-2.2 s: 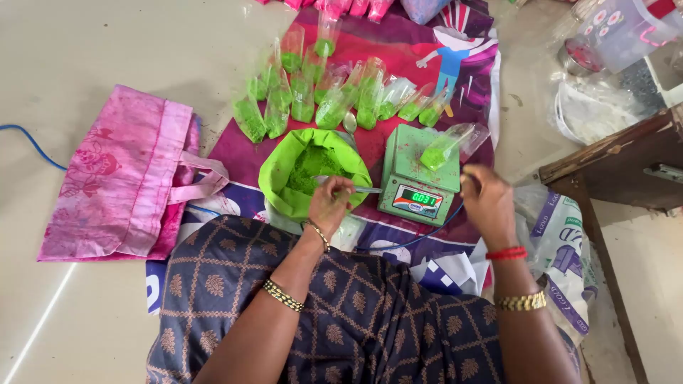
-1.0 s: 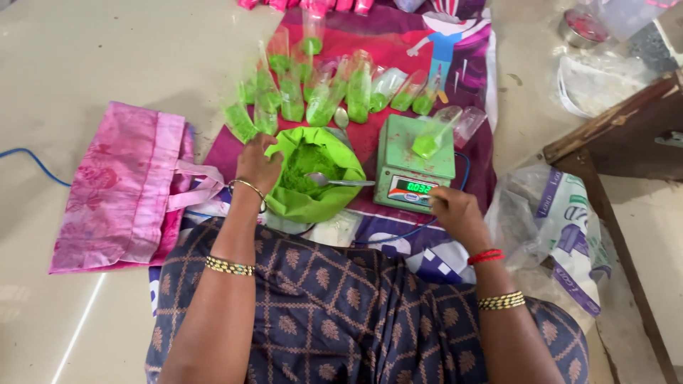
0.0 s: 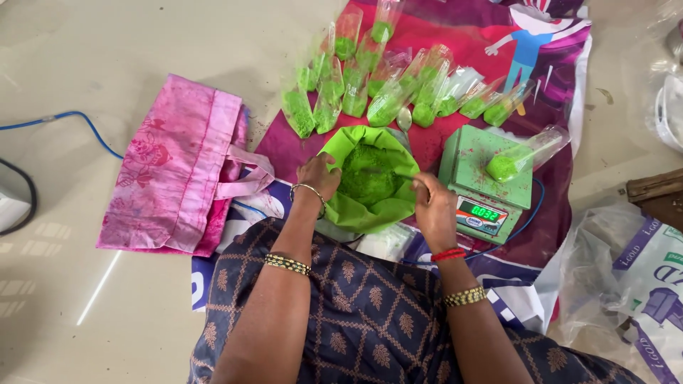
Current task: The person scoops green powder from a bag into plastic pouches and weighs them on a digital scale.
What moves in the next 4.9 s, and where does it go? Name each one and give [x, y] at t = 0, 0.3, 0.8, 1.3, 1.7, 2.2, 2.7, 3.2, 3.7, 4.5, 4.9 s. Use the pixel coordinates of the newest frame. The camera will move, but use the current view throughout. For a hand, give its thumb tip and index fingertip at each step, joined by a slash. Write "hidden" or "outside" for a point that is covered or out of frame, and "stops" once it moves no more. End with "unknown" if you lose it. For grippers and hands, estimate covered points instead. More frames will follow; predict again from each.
metal spoon: [397, 174] [387, 158] [380, 169] [391, 174] [440, 168] [616, 161] [610, 169] [610, 171] [578, 155] [598, 169] [437, 181]
right hand: [419, 183]/[416, 174] [410, 166]/[405, 154] [410, 170]/[401, 163] [419, 176]/[415, 172] [475, 181]/[470, 176] [658, 184]/[653, 180] [655, 188]/[648, 188] [664, 185]/[655, 184] [596, 165]/[595, 149] [648, 194]/[650, 190] [473, 175]/[476, 163]

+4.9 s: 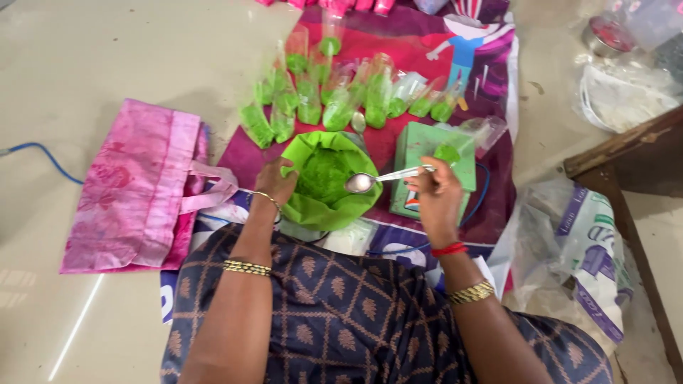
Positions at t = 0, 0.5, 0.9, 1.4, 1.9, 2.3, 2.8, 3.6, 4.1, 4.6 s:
metal spoon: [386, 177] [341, 150] [340, 164] [356, 163] [417, 152] [536, 133] [537, 142] [514, 142] [523, 142] [545, 140]
right hand: [420, 169]/[421, 158] [365, 148]/[365, 141] [366, 158]/[364, 151] [385, 161]/[385, 156] [460, 161]/[461, 156] [580, 154]/[584, 150] [579, 157]/[581, 154] [536, 156]/[537, 147] [552, 154]/[556, 147] [585, 163]/[592, 162]

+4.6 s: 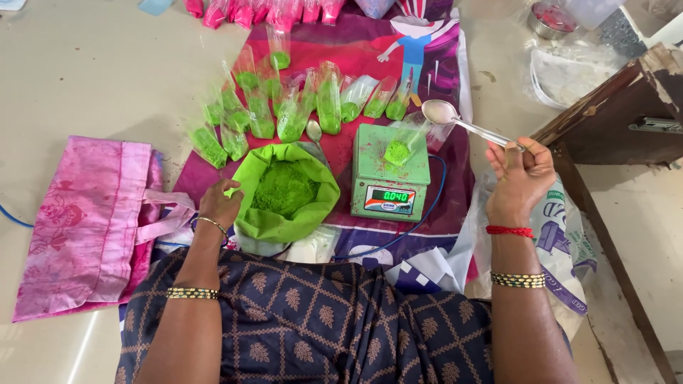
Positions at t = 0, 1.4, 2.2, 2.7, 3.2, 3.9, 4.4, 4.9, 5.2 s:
metal spoon: [467, 126] [297, 207] [305, 196] stops
clear pouch of green powder: [406, 142] [406, 142] [409, 145] [234, 114] [177, 152] [181, 145] stops
left hand: [241, 192]/[236, 185] [245, 186]/[240, 179] [252, 185]/[248, 177] [272, 184]/[269, 175] [283, 189]/[276, 179] [270, 184]/[265, 177] [279, 191]/[280, 185] [283, 197]/[283, 190] [282, 199]/[285, 191]
right hand: [512, 143]/[519, 142] [331, 214]/[326, 210] [421, 135]/[426, 131] [244, 93]/[247, 90] [183, 137]/[184, 145] [364, 228]/[359, 217] [310, 249]/[313, 236] [330, 235]/[336, 219] [338, 226]/[337, 222]

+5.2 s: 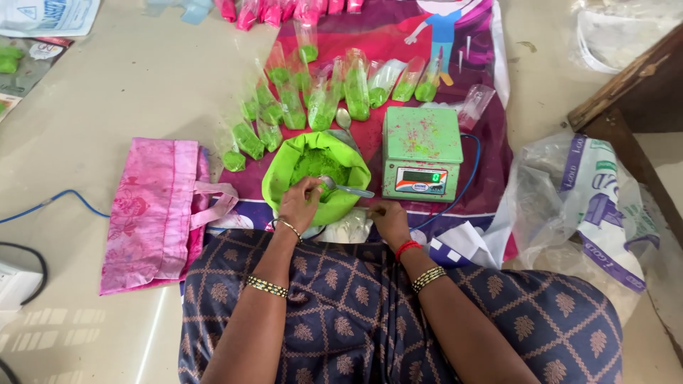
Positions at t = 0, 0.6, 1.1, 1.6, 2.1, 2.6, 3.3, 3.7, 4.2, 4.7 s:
empty clear plastic pouch: [361, 219] [360, 218] [371, 216] [388, 197] [351, 173] [367, 183] [380, 209] [376, 207] [379, 212] [369, 208]
left hand: [319, 190]/[321, 182] [325, 196]/[328, 187] [336, 197]/[338, 190] [387, 202]/[379, 172] [348, 173]/[347, 176] [364, 189]/[366, 190] [378, 201]/[381, 191] [367, 194]/[369, 193] [373, 195]/[373, 192] [373, 200]/[375, 189]
right hand: [373, 214]/[372, 211] [371, 217]/[378, 211] [385, 209]/[386, 205] [407, 182]/[403, 179] [380, 212]/[376, 198] [406, 185]/[402, 179] [387, 202]/[397, 188] [379, 207]/[386, 192] [386, 204]/[394, 189] [376, 210]/[384, 202]

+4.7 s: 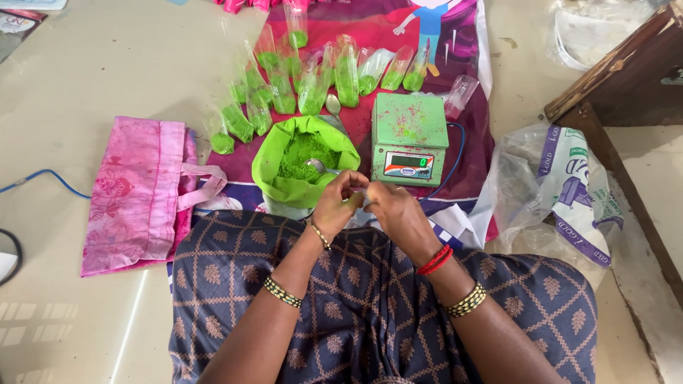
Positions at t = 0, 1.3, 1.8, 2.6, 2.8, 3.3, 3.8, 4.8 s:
empty clear plastic pouch: [362, 203] [362, 175] [364, 185] [363, 184] [366, 186] [358, 196] stops
left hand: [366, 195]/[368, 183] [356, 203]/[360, 186] [354, 200]/[354, 174] [363, 209]/[365, 183] [363, 211]/[360, 194] [351, 219]/[346, 209] [351, 218]/[347, 195] [350, 216]/[351, 211]
right hand: [369, 204]/[378, 196] [378, 205]/[374, 189] [382, 217]/[382, 208] [384, 217]/[382, 209] [385, 215]/[383, 211] [375, 217]/[377, 200] [380, 222]/[377, 202] [373, 223]/[367, 212]

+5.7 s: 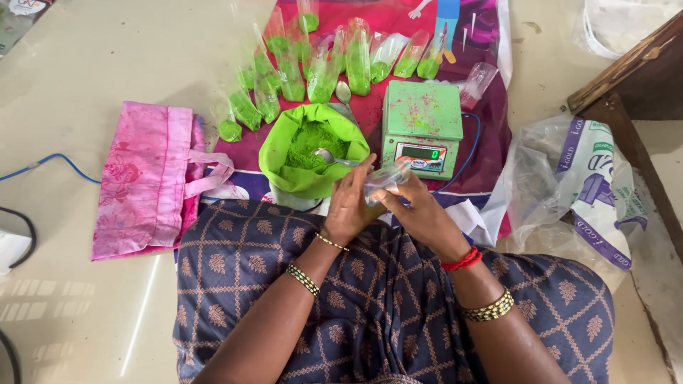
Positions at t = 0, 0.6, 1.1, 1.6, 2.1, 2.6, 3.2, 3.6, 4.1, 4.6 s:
metal spoon: [340, 161] [340, 161] [348, 173] [353, 145] [359, 156] [355, 160] [355, 165] [354, 158] [375, 119] [372, 120]
empty clear plastic pouch: [386, 179] [311, 100] [285, 115] [291, 125] [292, 131] [293, 133] [299, 133] [303, 137] [314, 144] [320, 148]
left hand: [385, 205]/[370, 154] [333, 132]/[310, 102] [308, 138]/[285, 121] [310, 146]/[288, 128] [309, 151]/[287, 133] [310, 153]/[289, 133] [311, 156]/[289, 130] [311, 159]/[292, 131] [314, 168]/[299, 135] [324, 173]/[305, 131]
right hand: [380, 198]/[374, 194] [403, 165]/[402, 153] [368, 185]/[372, 176] [380, 151]/[376, 141] [385, 155]/[381, 149] [379, 162]/[372, 156] [376, 164]/[371, 161] [380, 157]/[377, 155] [414, 123]/[411, 123] [412, 120]/[409, 120]

